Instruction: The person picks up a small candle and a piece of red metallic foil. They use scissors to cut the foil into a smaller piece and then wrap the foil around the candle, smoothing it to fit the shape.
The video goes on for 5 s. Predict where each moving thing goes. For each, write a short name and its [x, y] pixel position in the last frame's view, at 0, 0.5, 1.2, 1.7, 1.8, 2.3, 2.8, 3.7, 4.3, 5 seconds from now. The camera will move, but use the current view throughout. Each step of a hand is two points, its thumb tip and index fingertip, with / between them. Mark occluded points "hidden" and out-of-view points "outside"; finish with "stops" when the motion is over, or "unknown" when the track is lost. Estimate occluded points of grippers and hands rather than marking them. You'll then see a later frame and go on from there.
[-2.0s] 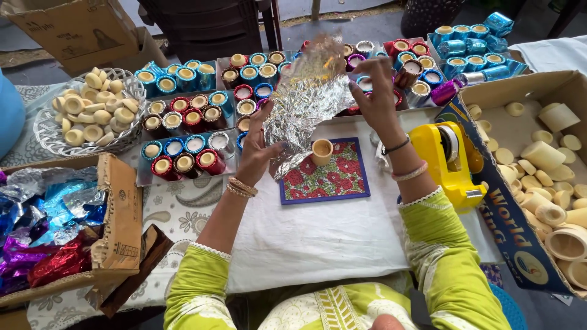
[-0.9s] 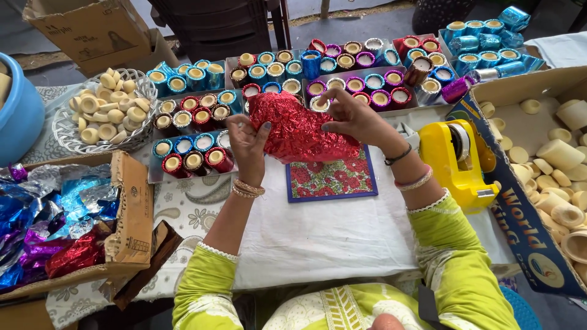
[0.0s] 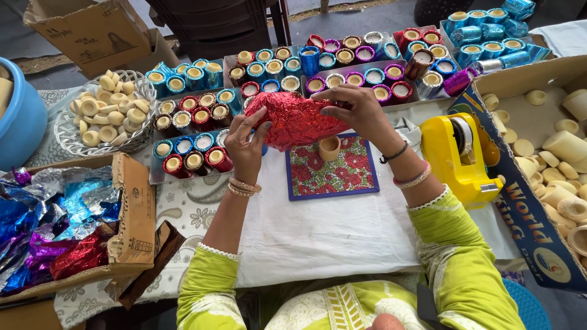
red and silver foil sheet: [296, 120] [298, 127] [295, 135] [295, 137] [293, 139] [295, 139] [312, 142] [321, 141] [315, 141] [306, 142]
left hand: [270, 123]/[262, 108] [269, 123]/[262, 119] [262, 122]/[256, 108] [258, 118]/[253, 119] [255, 121]/[249, 118] [253, 119]/[238, 114] [258, 134]/[253, 109] [281, 131]/[278, 122] [264, 125]/[262, 122] [265, 128]/[270, 120]
right hand: [321, 113]/[314, 97] [324, 111]/[319, 101] [324, 110]/[321, 105] [323, 110]/[322, 105] [322, 112]/[320, 106] [320, 119]/[319, 97] [328, 109]/[327, 94] [334, 107]/[324, 96] [329, 110]/[322, 98] [326, 112]/[325, 107]

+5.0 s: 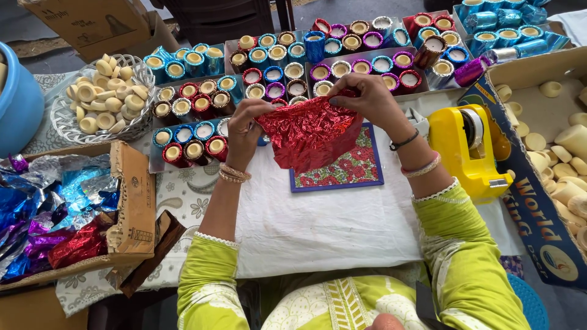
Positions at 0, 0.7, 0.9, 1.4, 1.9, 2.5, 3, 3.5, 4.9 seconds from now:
red and silver foil sheet: [310, 132] [304, 132] [304, 129] [308, 132] [320, 146] [323, 140] [327, 143] [323, 154] [307, 139]
left hand: [268, 116]/[273, 108] [257, 122]/[265, 119] [253, 120]/[261, 117] [257, 114]/[266, 120] [282, 125]/[287, 123] [297, 126]/[287, 116] [297, 127]/[290, 126] [296, 129]/[286, 129] [267, 113]/[257, 102]
right hand: [332, 101]/[331, 95] [335, 101]/[333, 92] [340, 98]/[340, 92] [344, 109]/[345, 101] [306, 126]/[305, 115] [312, 114]/[319, 102] [309, 114]/[313, 105] [309, 120]/[302, 102] [322, 128]/[314, 100]

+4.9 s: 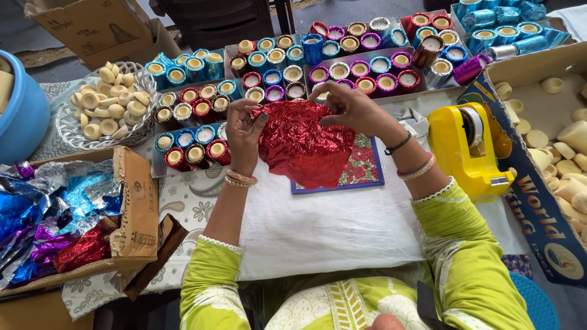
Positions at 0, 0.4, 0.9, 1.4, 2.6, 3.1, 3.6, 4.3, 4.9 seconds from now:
red and silver foil sheet: [305, 140] [305, 127] [307, 131] [306, 126] [308, 132] [323, 119] [329, 122] [334, 122] [338, 125]
left hand: [265, 115]/[255, 104] [271, 117]/[269, 107] [267, 113]/[264, 107] [260, 112]/[258, 113] [267, 113]/[264, 109] [276, 118]/[266, 99] [284, 121]/[267, 95] [285, 127]/[274, 106] [278, 124]/[266, 100]
right hand: [319, 128]/[311, 101] [320, 111]/[312, 95] [325, 106]/[322, 97] [328, 105]/[329, 99] [303, 135]/[304, 97] [329, 105]/[326, 100] [343, 79]/[343, 84] [348, 83]/[355, 89] [371, 61]/[355, 85]

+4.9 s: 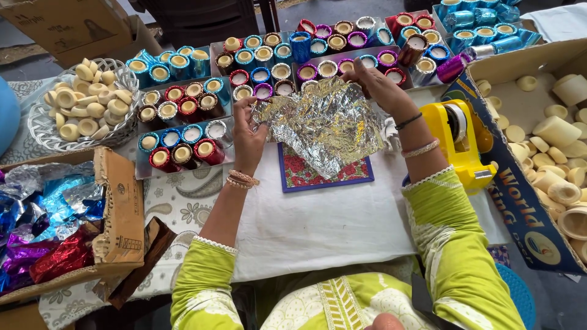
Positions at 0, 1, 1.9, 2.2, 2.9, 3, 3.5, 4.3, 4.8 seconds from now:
red and silver foil sheet: [326, 124] [322, 121] [338, 150] [334, 152] [336, 156] [335, 156] [334, 151] [332, 147] [327, 147]
blue-handled scissors: hidden [408, 174] [408, 174] [409, 173] [420, 211] [427, 206] [359, 220] [350, 205] [343, 197]
left hand: [266, 123]/[253, 99] [255, 118]/[244, 98] [297, 160]/[317, 149] [299, 169]/[318, 146] [293, 177]/[320, 150] [294, 178]/[320, 150] [295, 177]/[316, 145] stops
right hand: [357, 61]/[341, 84] [348, 94]/[348, 88] [371, 94]/[379, 86] [411, 175]/[415, 168] [426, 226]/[426, 191] [428, 228]/[429, 187] [370, 240]/[357, 215] [356, 224]/[346, 208] [350, 215]/[340, 201]

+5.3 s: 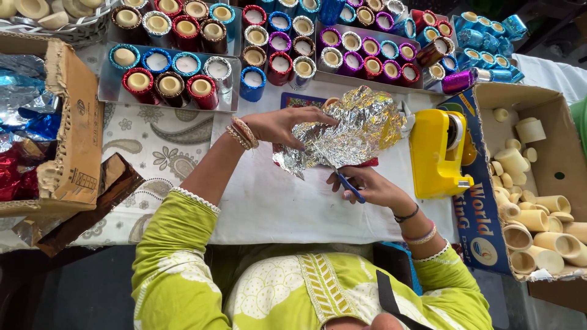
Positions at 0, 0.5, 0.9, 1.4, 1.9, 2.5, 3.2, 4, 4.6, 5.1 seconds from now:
red and silver foil sheet: [349, 130] [351, 130] [353, 130] [354, 124] [354, 124] [355, 128] [339, 143] [349, 159] [340, 166] [337, 159]
blue-handled scissors: [341, 176] [337, 169] [336, 166] [338, 170] [343, 171] [357, 174] [393, 128] [383, 134] [387, 133] [371, 134]
red foil offcut: hidden hidden hidden hidden hidden hidden [286, 158] outside outside outside
left hand: [302, 151]/[338, 123] [306, 156]/[341, 123] [308, 157]/[344, 123] [311, 165]/[348, 120] [306, 165]/[346, 125] [306, 166]/[346, 132] [296, 140]/[320, 110] [21, 164]/[27, 166] [42, 179]/outside [331, 165]/[348, 129]
right hand: [342, 197]/[330, 181] [338, 192]/[330, 179] [337, 190]/[330, 175] [337, 191]/[332, 174] [339, 190]/[334, 174] [344, 189]/[343, 172] [371, 132]/[379, 116] [364, 138]/[373, 122] [362, 142]/[371, 125] [349, 144]/[356, 122]

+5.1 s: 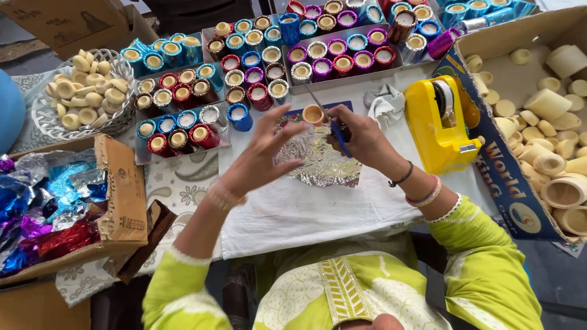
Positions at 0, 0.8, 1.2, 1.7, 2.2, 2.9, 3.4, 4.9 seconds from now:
red and silver foil sheet: [321, 156] [307, 137] [307, 140] [309, 138] [305, 142] [303, 143] [301, 145] [309, 142]
blue-handled scissors: [332, 125] [347, 96] [351, 96] [351, 95] [351, 97] [348, 104] [351, 96] [347, 98]
left hand: [305, 163]/[304, 127] [286, 129]/[285, 116] [280, 124]/[279, 119] [279, 124]/[277, 114] [267, 120]/[272, 118] [276, 119]/[271, 108] [274, 120]/[273, 113] [310, 123]/[305, 106]
right hand: [328, 139]/[327, 117] [334, 110]/[339, 92] [339, 108]/[341, 94] [342, 109]/[343, 100] [345, 111]/[345, 103] [342, 122]/[342, 107] [341, 107]/[343, 100] [337, 112]/[341, 102]

